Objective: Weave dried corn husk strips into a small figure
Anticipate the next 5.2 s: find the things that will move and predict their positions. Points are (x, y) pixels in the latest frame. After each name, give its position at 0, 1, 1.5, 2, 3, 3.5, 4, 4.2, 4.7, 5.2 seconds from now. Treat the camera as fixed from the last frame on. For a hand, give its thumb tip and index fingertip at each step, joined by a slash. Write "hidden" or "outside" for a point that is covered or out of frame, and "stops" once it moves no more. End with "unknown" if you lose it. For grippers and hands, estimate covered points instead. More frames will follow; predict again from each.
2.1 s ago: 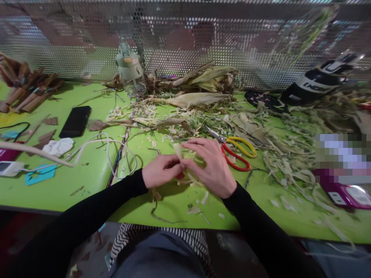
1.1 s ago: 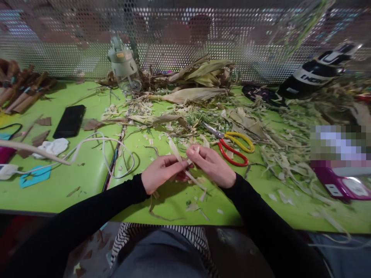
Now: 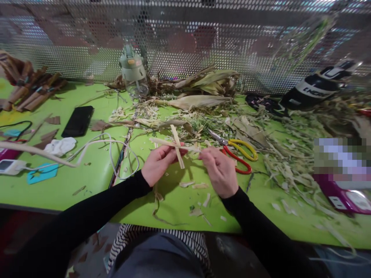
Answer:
corn husk strip figure: (178, 148) (184, 153) (182, 147) (184, 151) (190, 154) (187, 156) (185, 152) (180, 151) (179, 147) (176, 146)
left hand: (180, 150)/(185, 146) (183, 158)/(184, 158) (181, 153)/(180, 156) (183, 159)/(178, 161) (186, 161)/(187, 159) (188, 158)/(187, 159) (191, 155)/(190, 155) (187, 155)/(186, 155) (184, 147)/(185, 145) (180, 146)/(183, 142)
right hand: (202, 150)/(200, 162) (186, 165)/(188, 174) (195, 150)/(187, 150) (193, 151)/(192, 157) (194, 156)/(187, 153) (192, 160)/(190, 160) (189, 158)/(189, 159) (190, 160)/(193, 168) (181, 159)/(187, 171) (179, 166)/(186, 170)

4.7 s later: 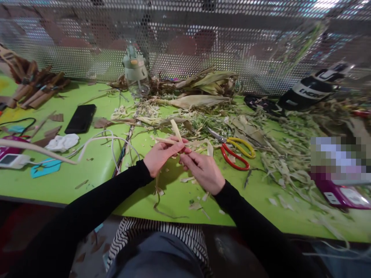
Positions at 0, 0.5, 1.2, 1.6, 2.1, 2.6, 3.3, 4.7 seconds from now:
corn husk strip figure: (180, 143) (177, 142) (178, 143) (182, 145) (185, 151) (190, 158) (193, 172) (188, 151)
left hand: (185, 143)/(186, 141) (181, 142)/(184, 139) (182, 147)/(184, 141) (185, 148)/(187, 143) (190, 156)/(188, 156) (198, 161)/(195, 168) (200, 177)/(196, 182) (189, 152)/(188, 148)
right hand: (182, 155)/(187, 166) (180, 161)/(187, 165) (182, 161)/(178, 159) (188, 152)/(190, 154) (196, 152)/(197, 158) (194, 152)/(191, 160) (187, 154)/(192, 164) (191, 156)/(192, 154)

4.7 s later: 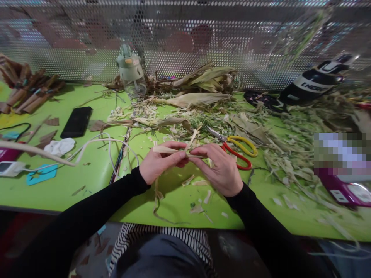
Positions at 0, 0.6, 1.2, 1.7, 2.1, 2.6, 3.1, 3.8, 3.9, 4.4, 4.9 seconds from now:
corn husk strip figure: (186, 152) (177, 149) (184, 153) (185, 160) (184, 159) (184, 156) (180, 154) (183, 153) (183, 154) (180, 157) (185, 160)
left hand: (187, 154)/(186, 149) (183, 146)/(181, 146) (187, 155)/(185, 152) (189, 160)/(185, 158) (191, 162)/(186, 160) (190, 161)/(185, 154) (187, 158)/(183, 153) (189, 158)/(184, 156) (189, 160)/(183, 158) (186, 170)/(181, 168) (187, 156)/(185, 168)
right hand: (190, 158)/(191, 155) (187, 159)/(188, 151) (192, 153)/(192, 155) (191, 165)/(187, 161) (189, 169)/(185, 168) (188, 156)/(190, 156) (186, 160)/(184, 158) (192, 154)/(194, 154) (190, 156)/(189, 157) (183, 162)/(181, 154) (189, 159)/(188, 155)

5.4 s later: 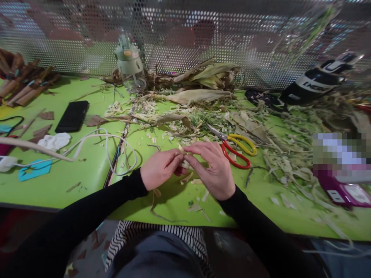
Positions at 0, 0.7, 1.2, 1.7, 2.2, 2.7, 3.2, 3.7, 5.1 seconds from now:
corn husk strip figure: (184, 158) (185, 164) (188, 168) (190, 164) (192, 161) (193, 160) (192, 158) (193, 161) (182, 150)
left hand: (185, 155)/(184, 166) (187, 156)/(187, 167) (188, 159)/(188, 170) (192, 169)/(190, 166) (194, 163)/(188, 158) (192, 159)/(187, 160) (190, 159)/(185, 158) (194, 164)/(184, 162) (190, 154)/(184, 149)
right hand: (186, 155)/(183, 151) (190, 162)/(187, 160) (193, 163)/(191, 167) (197, 163)/(196, 166) (197, 163)/(196, 166) (197, 161)/(195, 163) (196, 159)/(196, 156) (194, 161)/(190, 155) (190, 153)/(192, 163)

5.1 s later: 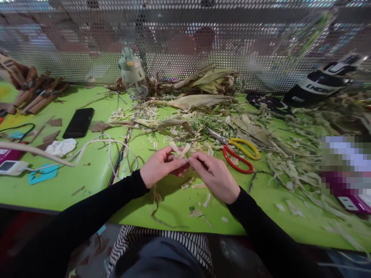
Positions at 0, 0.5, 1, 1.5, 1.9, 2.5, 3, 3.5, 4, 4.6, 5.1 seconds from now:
corn husk strip figure: (182, 154) (177, 145) (179, 148) (182, 157) (185, 163) (192, 172) (194, 178) (191, 170) (187, 158) (183, 155) (183, 154)
left hand: (189, 159)/(184, 154) (181, 147)/(178, 144) (182, 149)/(180, 147) (186, 163)/(182, 158) (190, 167)/(186, 169) (190, 171)/(196, 177) (199, 176)/(197, 183) (196, 168)/(196, 174) (190, 158)/(192, 157) (185, 153)/(186, 150) (187, 156)/(181, 152)
right hand: (189, 157)/(192, 168) (188, 156)/(191, 168) (179, 165)/(186, 176) (187, 159)/(193, 171) (189, 156)/(190, 163) (188, 159)/(188, 163) (187, 156)/(189, 164) (191, 155)/(194, 161) (210, 145)/(209, 153) (185, 169)/(194, 182) (185, 160)/(184, 168)

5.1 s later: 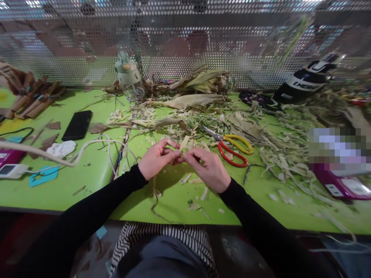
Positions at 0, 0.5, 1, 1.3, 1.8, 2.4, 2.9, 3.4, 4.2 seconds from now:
corn husk strip figure: (181, 151) (184, 150) (185, 155) (184, 150) (177, 142) (174, 142) (176, 142) (180, 144) (179, 148)
left hand: (185, 152)/(179, 149) (181, 154)/(178, 147) (184, 158)/(184, 150) (185, 154)/(179, 147) (178, 142)/(175, 135) (176, 140)/(174, 138) (181, 145)/(179, 141) (185, 152)/(180, 147) (181, 155)/(179, 151)
right hand: (183, 156)/(182, 164) (186, 154)/(190, 147) (190, 153)/(191, 149) (187, 148)/(189, 147) (182, 139)/(185, 138) (191, 145)/(192, 138) (184, 159)/(174, 158) (184, 148)/(185, 149) (183, 156)/(180, 156)

